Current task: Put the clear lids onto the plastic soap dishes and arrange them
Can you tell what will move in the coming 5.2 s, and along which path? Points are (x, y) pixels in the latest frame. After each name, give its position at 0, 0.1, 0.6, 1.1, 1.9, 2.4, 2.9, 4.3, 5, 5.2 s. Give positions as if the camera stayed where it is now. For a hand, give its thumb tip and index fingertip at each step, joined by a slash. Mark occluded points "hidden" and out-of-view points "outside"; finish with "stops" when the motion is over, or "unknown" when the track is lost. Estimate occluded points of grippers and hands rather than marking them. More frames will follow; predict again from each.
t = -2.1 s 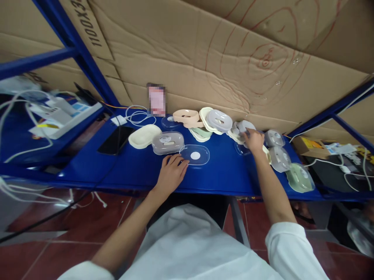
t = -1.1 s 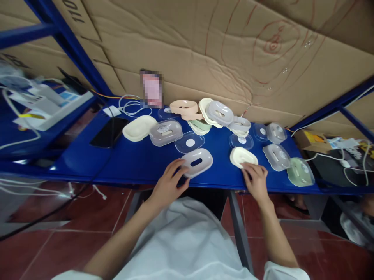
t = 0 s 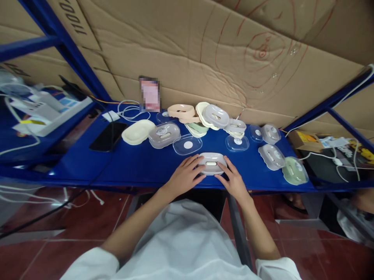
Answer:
clear oval lid: (188, 145) (187, 144) (206, 164) (205, 165) (203, 168) (214, 160) (202, 148) (185, 140) stops
grey slotted soap dish: (211, 163) (210, 163) (205, 166) (205, 168) (203, 170) (213, 161) (202, 149) (186, 142) stops
cream soap dish base: (138, 131) (138, 131) (138, 131) (138, 131) (138, 131) (136, 132) (139, 153) (194, 173) hidden hidden
grey slotted soap dish: (216, 116) (216, 116) (216, 116) (216, 116) (216, 116) (216, 116) (216, 116) (206, 160) (198, 167) (198, 168)
cream soap dish base: (201, 111) (201, 111) (201, 111) (201, 111) (201, 111) (201, 111) (201, 111) (201, 111) (213, 147) (215, 150)
grey soap dish with lid: (164, 135) (164, 135) (164, 135) (164, 135) (164, 135) (163, 136) (155, 137) stops
left hand: (203, 174)/(206, 168) (193, 165)/(198, 157) (190, 158)/(193, 150) (197, 166)/(200, 155) (198, 179)/(202, 161) (156, 151)/(156, 137) (147, 163)/(146, 159) (190, 178)/(194, 162) (190, 178)/(193, 174) (191, 177)/(193, 174)
right hand: (217, 176)/(217, 162) (217, 176)/(216, 162) (211, 176)/(225, 155) (209, 174)/(212, 155) (207, 181)/(212, 163) (215, 171)/(221, 156) (203, 159)/(208, 147) (208, 174)/(203, 168) (212, 168)/(209, 157) (217, 164)/(218, 154)

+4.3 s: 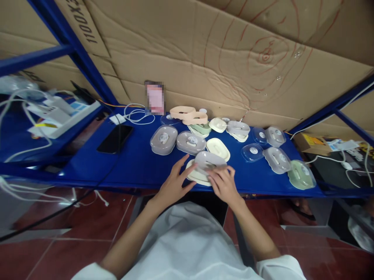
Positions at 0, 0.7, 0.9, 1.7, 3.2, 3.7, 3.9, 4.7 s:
grey slotted soap dish: (210, 162) (201, 169) (201, 170) (202, 169) (202, 170) (193, 171) (172, 168) (159, 159)
clear oval lid: (252, 152) (252, 152) (252, 152) (233, 167) (201, 167) (193, 169) (171, 166) (159, 157)
cream soap dish base: (218, 149) (216, 149) (218, 152) (213, 148) (213, 148) (213, 148) (213, 148) (210, 163)
grey slotted soap dish: (238, 128) (238, 128) (238, 128) (238, 128) (238, 128) (238, 128) (238, 128) (236, 137)
cream soap dish base: (238, 136) (238, 136) (238, 136) (238, 136) (238, 136) (238, 136) (238, 136) (235, 146)
left hand: (193, 180)/(197, 165) (194, 180)/(197, 176) (194, 179)/(197, 176) (194, 179)/(199, 169) (194, 179)/(194, 164) (188, 180)/(185, 166) (166, 178)/(160, 165) (205, 172)/(210, 172)
right hand: (212, 177)/(206, 170) (216, 170)/(212, 160) (221, 166)/(222, 157) (235, 176)/(239, 163) (206, 179)/(206, 165) (203, 182)/(203, 164) (207, 172)/(209, 155) (240, 139)/(238, 137)

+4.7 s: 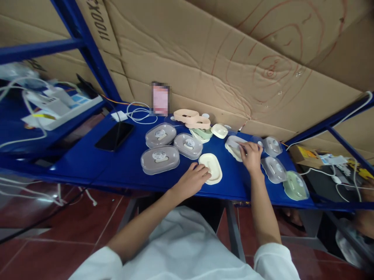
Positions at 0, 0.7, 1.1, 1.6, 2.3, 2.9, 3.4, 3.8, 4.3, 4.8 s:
grey slotted soap dish: (236, 144) (209, 168) (205, 171) (203, 168) (201, 173) (204, 172) (204, 172) (203, 172) (206, 171) (238, 153)
cream soap dish base: (234, 153) (234, 167) (234, 167) (234, 167) (234, 167) (234, 167) (234, 167) (233, 166) (237, 161) (231, 174)
clear oval lid: hidden (235, 133) (236, 134) (237, 141) (202, 170) (204, 169) (205, 170) (204, 170) (206, 168) (238, 150)
left hand: (204, 177)/(209, 178) (198, 180)/(203, 176) (193, 179)/(198, 176) (193, 179)/(197, 175) (194, 179)/(196, 167) (194, 179)/(198, 168) (194, 179)/(199, 168) (195, 180)/(198, 171) (199, 180)/(202, 170) (214, 171)/(225, 161)
right hand: (240, 147)/(238, 145) (210, 187)/(205, 177) (239, 142)/(238, 131) (237, 145)/(241, 140) (206, 185)/(210, 168) (209, 183)/(209, 171) (209, 183)/(208, 171) (231, 176)/(235, 165) (237, 171)/(235, 167) (236, 190)/(233, 184)

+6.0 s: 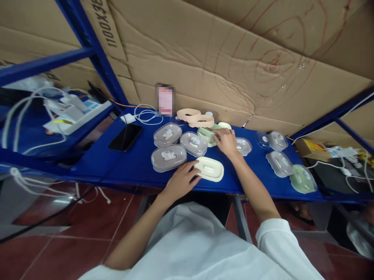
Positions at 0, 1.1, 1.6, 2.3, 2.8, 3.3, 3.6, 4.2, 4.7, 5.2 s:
green slotted soap dish: (208, 135) (210, 166) (209, 166) (209, 170) (209, 170) (213, 171) (235, 160) (241, 154) stops
clear oval lid: (208, 115) (208, 115) (208, 119) (210, 167) (210, 168) (215, 169) (236, 158) (242, 152) stops
cream soap dish base: (210, 143) (210, 143) (210, 143) (210, 143) (210, 143) (210, 143) (210, 143) (218, 148) (211, 169) (211, 168)
peach slotted soap dish: (201, 121) (201, 121) (201, 121) (201, 121) (201, 121) (201, 121) (201, 121) (201, 121) (201, 121) (217, 156)
left hand: (199, 177)/(201, 174) (201, 176)/(203, 171) (200, 177)/(203, 172) (201, 175)/(201, 161) (200, 176)/(202, 162) (200, 175)/(203, 162) (199, 175)/(203, 164) (198, 175)/(203, 166) (200, 177)/(203, 175) (199, 176)/(203, 164)
right hand: (213, 135)/(212, 133) (221, 132)/(218, 124) (217, 118)/(215, 117) (210, 178)/(209, 165) (212, 183)/(208, 171) (218, 184)/(213, 172) (240, 170)/(237, 160) (211, 160)/(209, 152) (218, 157)/(210, 149) (218, 164)/(213, 158)

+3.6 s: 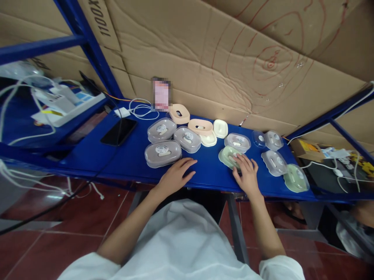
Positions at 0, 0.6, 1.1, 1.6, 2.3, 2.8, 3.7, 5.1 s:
grey slotted soap dish: (163, 155) (163, 155) (163, 155) (163, 155) (163, 155) (163, 155) (163, 155) (151, 153)
clear oval lid: (163, 152) (163, 152) (163, 152) (163, 152) (163, 152) (163, 152) (163, 152) (151, 151)
green slotted soap dish: (230, 158) (245, 143) stops
clear oval lid: (231, 156) (246, 140) stops
cream soap dish base: (208, 140) (210, 145) (202, 165) (201, 167) hidden hidden hidden hidden
peach slotted soap dish: (200, 127) (200, 127) (200, 127) (211, 152) (203, 163) (203, 162) (203, 163) (229, 148)
clear oval lid: (259, 139) (259, 139) (259, 139) (259, 139) (259, 139) (258, 138) (204, 161) (229, 145)
left hand: (193, 171)/(197, 161) (193, 172)/(198, 163) (194, 174)/(197, 172) (193, 173)/(198, 161) (194, 175)/(197, 172) (193, 174)/(197, 172) (194, 173)/(195, 155) (189, 164)/(194, 154)
right hand: (235, 168)/(232, 158) (206, 157)/(205, 149) (213, 154)/(205, 146) (212, 162)/(208, 155) (213, 175)/(205, 169) (253, 142)/(257, 138) (214, 175)/(210, 167) (229, 154)/(225, 144)

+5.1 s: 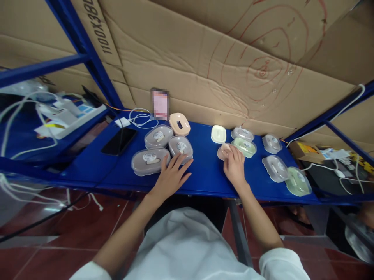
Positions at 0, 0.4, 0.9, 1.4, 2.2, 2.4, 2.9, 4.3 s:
clear oval lid: (181, 147) (169, 149) stops
grey slotted soap dish: (181, 149) (169, 151) stops
grey slotted soap dish: (150, 162) (132, 159) stops
clear oval lid: (150, 159) (132, 157) stops
clear oval lid: (227, 151) (234, 154) stops
cream soap dish base: (219, 134) (219, 134) (210, 137) (194, 161) (193, 163) (192, 163) hidden hidden
peach slotted soap dish: (179, 124) (179, 124) (179, 124) (178, 123) (190, 127) (196, 139) (192, 162) (192, 164)
clear oval lid: hidden hidden hidden hidden (175, 124) (175, 124) (175, 124) (192, 161)
left hand: (189, 171)/(193, 160) (173, 167)/(174, 161) (186, 175)/(191, 168) (194, 182)/(195, 169) (187, 175)/(190, 174) (186, 175)/(190, 171) (186, 174)/(192, 170) (187, 173)/(184, 159)
right hand: (228, 159)/(223, 150) (194, 143)/(190, 135) (201, 141)/(203, 135) (177, 135)/(177, 125) (188, 136)/(189, 132) (201, 149)/(199, 143) (201, 174)/(195, 169) (193, 172)/(187, 159)

